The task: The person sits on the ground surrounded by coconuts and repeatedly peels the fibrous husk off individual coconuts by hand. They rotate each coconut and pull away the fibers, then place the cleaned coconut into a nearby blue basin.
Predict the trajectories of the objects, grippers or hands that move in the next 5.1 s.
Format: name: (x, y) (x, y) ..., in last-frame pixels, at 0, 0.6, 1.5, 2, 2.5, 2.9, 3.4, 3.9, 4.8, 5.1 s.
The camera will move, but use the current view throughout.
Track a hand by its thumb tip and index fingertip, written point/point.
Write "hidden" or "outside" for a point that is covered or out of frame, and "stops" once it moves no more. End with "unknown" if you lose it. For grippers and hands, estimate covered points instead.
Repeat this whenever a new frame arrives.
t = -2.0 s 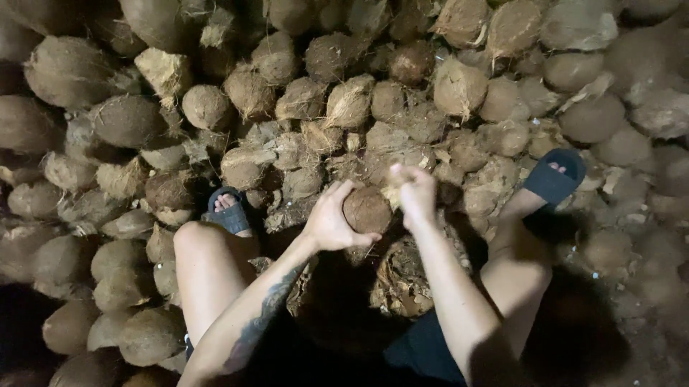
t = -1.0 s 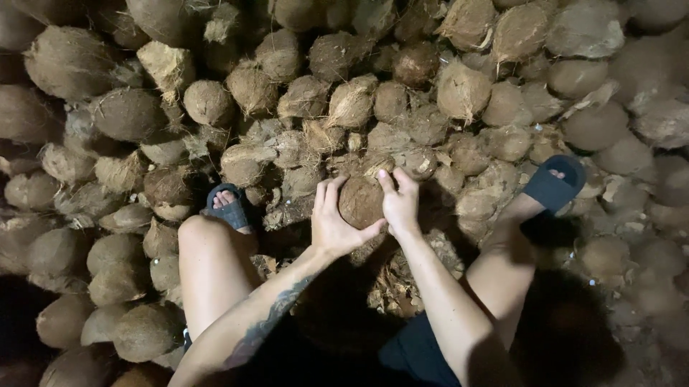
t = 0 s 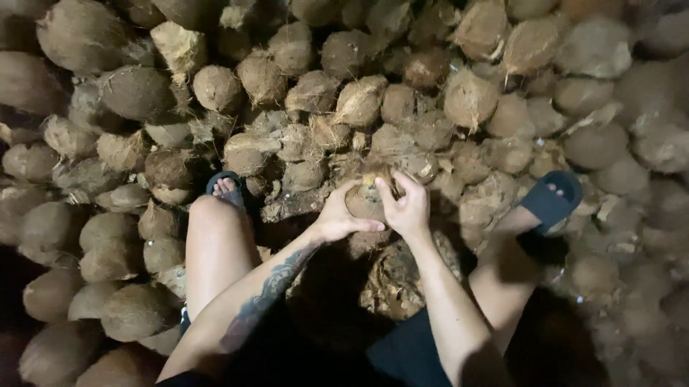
brown coconut: (368, 202) (375, 197) (356, 206) (360, 241) (367, 227) (356, 210) (365, 212) (370, 213) (364, 215) (360, 213)
small tuft of coconut husk: (372, 177) (429, 168) (483, 162) (419, 181) (528, 194) (412, 187) (460, 182) (430, 178) (409, 186) (380, 217)
left hand: (376, 228)/(367, 184) (389, 221)/(377, 166) (361, 216)/(360, 175) (374, 260)/(381, 227) (355, 253)/(387, 196) (337, 197)/(366, 169) (365, 211)/(363, 182) (375, 220)/(368, 181) (373, 243)/(366, 193) (365, 237)/(356, 193)
right hand: (376, 181)/(382, 175) (392, 162)/(403, 157) (467, 156)/(495, 167) (402, 181)/(394, 195) (544, 181)/(515, 194) (397, 191)/(390, 187) (423, 189)/(450, 174) (415, 191)/(423, 181) (413, 205)/(416, 190) (364, 218)/(371, 196)

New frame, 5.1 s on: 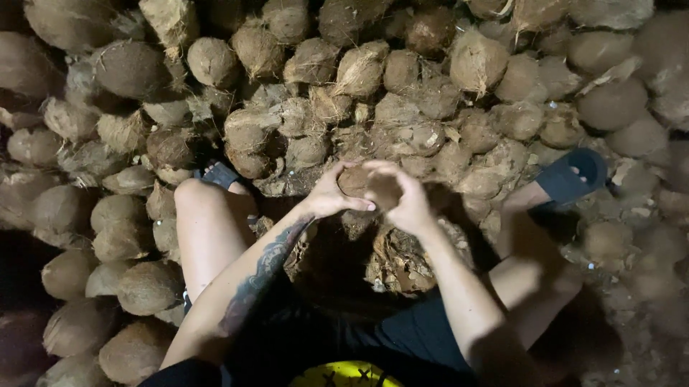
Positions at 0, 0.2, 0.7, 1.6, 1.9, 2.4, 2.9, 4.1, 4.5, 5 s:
brown coconut: (363, 186) (365, 192) (355, 198) (343, 180) (351, 193) (345, 179) (353, 193) (309, 171) (311, 165) (336, 176)
small tuft of coconut husk: (383, 188) (392, 177) (371, 187) (389, 178) (397, 166) (395, 177) (420, 171) (400, 211) hidden hidden
left hand: (369, 210)/(358, 166) (371, 219)/(365, 171) (357, 230)/(355, 173) (355, 208)/(341, 153) (358, 220)/(349, 162) (359, 204)/(341, 158) (359, 215)/(352, 168) (303, 164)/(298, 153) (283, 145)/(315, 153) (315, 157)/(344, 166)
right hand: (367, 190)/(373, 167) (393, 188)/(394, 159) (373, 203)/(364, 176) (403, 194)/(392, 174) (376, 179)/(388, 166) (375, 180)/(392, 166) (420, 191)/(426, 176) (380, 228)/(404, 210) (414, 183)/(447, 142) (357, 194)/(354, 182)

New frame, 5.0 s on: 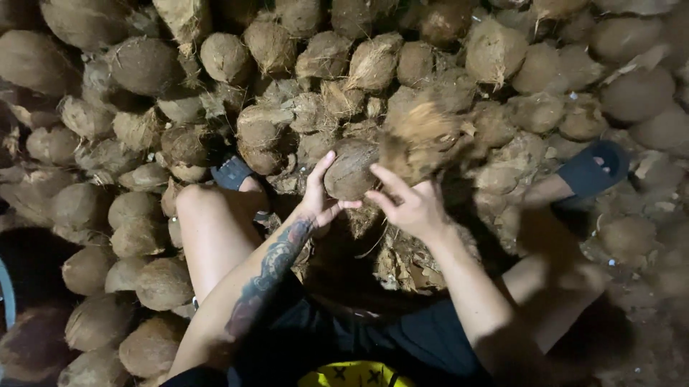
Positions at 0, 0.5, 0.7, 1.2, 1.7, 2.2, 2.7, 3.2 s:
brown coconut: (352, 171) (336, 176) (359, 189) (371, 180) (373, 170) (411, 184) (427, 198) (371, 157)
loose clump of husk fibers: (422, 140) (420, 146) (385, 148) (331, 125) (331, 125) (312, 139) (292, 146) outside
left hand: (331, 151)/(360, 161) (308, 155)/(343, 151) (325, 172)/(356, 163) (337, 165)/(366, 152) (349, 154)/(367, 134) (311, 121)/(358, 122) (344, 147)/(324, 137) (177, 200)/(150, 197)
right hand: (373, 189)/(371, 177) (418, 161)/(446, 123) (410, 166)/(434, 120) (416, 133)/(397, 124) (429, 141)/(404, 141) (450, 140)/(435, 147) (478, 137)/(459, 138) (346, 93)/(330, 99)

